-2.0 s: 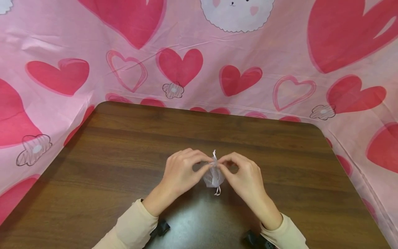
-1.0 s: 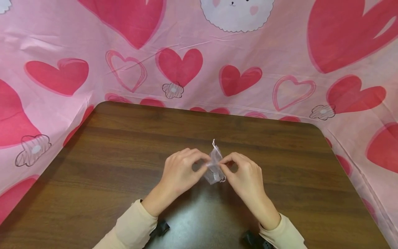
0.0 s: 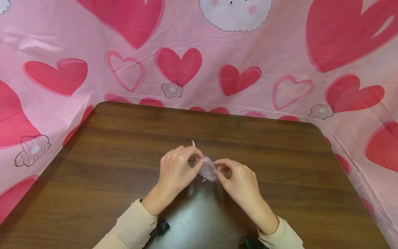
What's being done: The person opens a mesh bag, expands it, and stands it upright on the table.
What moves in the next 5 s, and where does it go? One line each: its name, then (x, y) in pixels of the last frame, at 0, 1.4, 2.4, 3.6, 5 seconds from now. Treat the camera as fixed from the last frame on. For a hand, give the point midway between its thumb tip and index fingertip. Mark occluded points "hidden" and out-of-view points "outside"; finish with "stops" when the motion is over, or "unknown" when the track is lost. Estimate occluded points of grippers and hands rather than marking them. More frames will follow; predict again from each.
right hand: (215, 170) (218, 166) (218, 165) (218, 162) (220, 162)

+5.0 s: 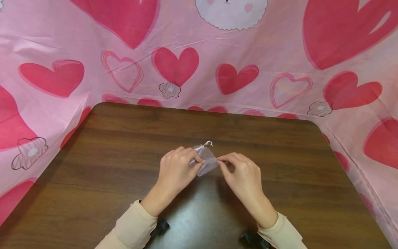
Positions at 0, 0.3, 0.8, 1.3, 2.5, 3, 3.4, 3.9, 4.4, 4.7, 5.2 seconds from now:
small translucent mesh drawstring bag: (206, 161) (208, 165) (207, 169) (209, 169) (207, 173) (202, 169) (203, 168) (206, 164) (207, 168) (204, 168) (206, 171)
right hand: (218, 162) (218, 163) (215, 163) (217, 164) (214, 170) (217, 167) (208, 172) (217, 167) (217, 166) (212, 169) (213, 166)

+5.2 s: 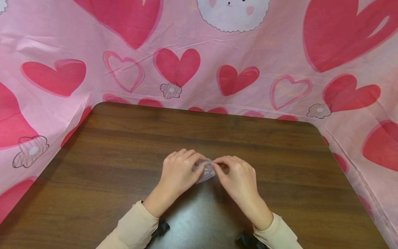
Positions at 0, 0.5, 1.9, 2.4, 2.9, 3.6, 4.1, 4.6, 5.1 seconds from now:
small translucent mesh drawstring bag: (206, 171) (206, 164) (208, 156) (209, 158) (209, 162) (208, 167) stops
left hand: (203, 163) (200, 156) (198, 153) (199, 154) (200, 159) (196, 157) (206, 164) (204, 164) (197, 163)
right hand: (214, 166) (213, 164) (220, 160) (221, 159) (225, 156) (217, 162) (211, 165) (216, 164) (223, 164)

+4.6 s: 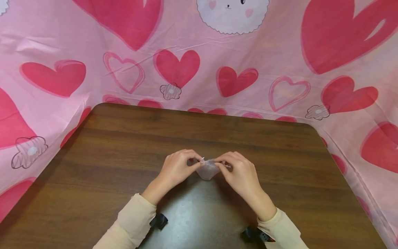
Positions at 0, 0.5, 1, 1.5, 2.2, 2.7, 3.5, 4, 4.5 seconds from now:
left hand: (203, 164) (197, 164) (193, 163) (200, 157) (209, 162) (201, 164) (207, 162) (202, 159) (198, 161)

